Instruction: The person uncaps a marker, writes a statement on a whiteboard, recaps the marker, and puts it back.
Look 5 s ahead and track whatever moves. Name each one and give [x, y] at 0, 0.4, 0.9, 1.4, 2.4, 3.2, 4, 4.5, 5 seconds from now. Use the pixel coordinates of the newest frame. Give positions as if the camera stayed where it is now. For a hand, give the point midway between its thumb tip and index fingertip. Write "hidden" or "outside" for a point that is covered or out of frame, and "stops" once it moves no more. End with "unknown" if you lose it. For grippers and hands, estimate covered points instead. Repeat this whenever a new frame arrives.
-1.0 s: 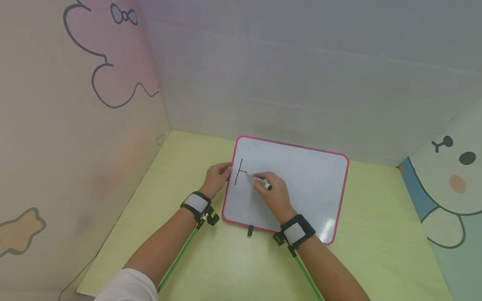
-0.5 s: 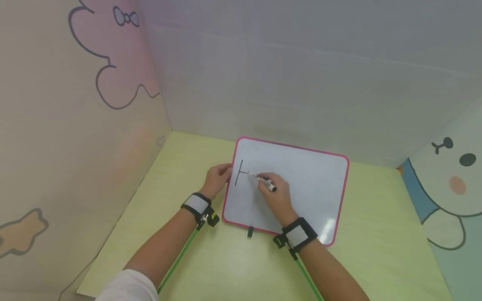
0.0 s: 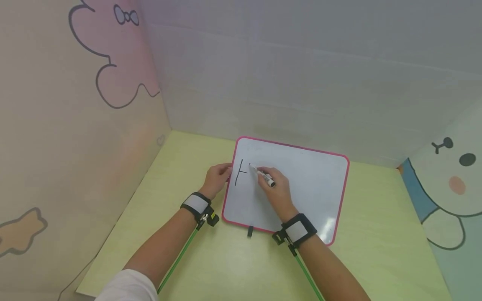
black and white marker: [264, 176] [264, 174] [263, 179] [261, 185] [258, 190] [269, 184] stops
right hand: [257, 172] [258, 171] [256, 177] [253, 183] [252, 189] [263, 182] stops

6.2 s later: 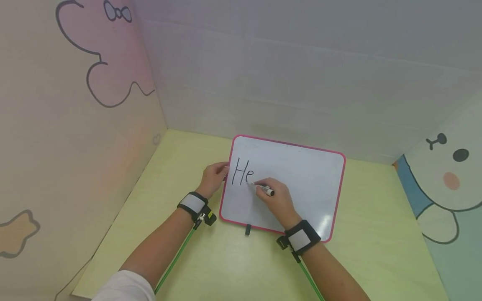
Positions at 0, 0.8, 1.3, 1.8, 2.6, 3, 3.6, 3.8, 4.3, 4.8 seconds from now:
black and white marker: [262, 187] [266, 187] [274, 181] [273, 178] [273, 178] [273, 183] [271, 186] [270, 188] [272, 189] [274, 189]
right hand: [255, 187] [260, 186] [268, 180] [267, 175] [267, 176] [266, 181] [265, 185] [264, 186] [265, 188] [268, 188]

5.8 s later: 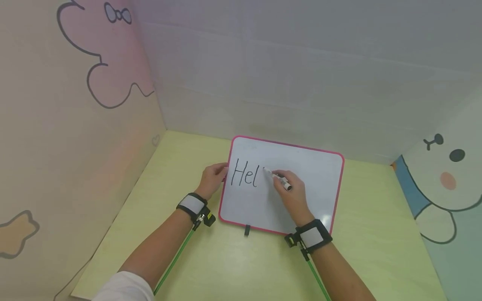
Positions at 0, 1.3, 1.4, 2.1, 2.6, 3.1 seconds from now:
black and white marker: [279, 178] [277, 186] stops
right hand: [273, 175] [271, 184] [270, 185] [270, 187] [271, 188] [274, 187]

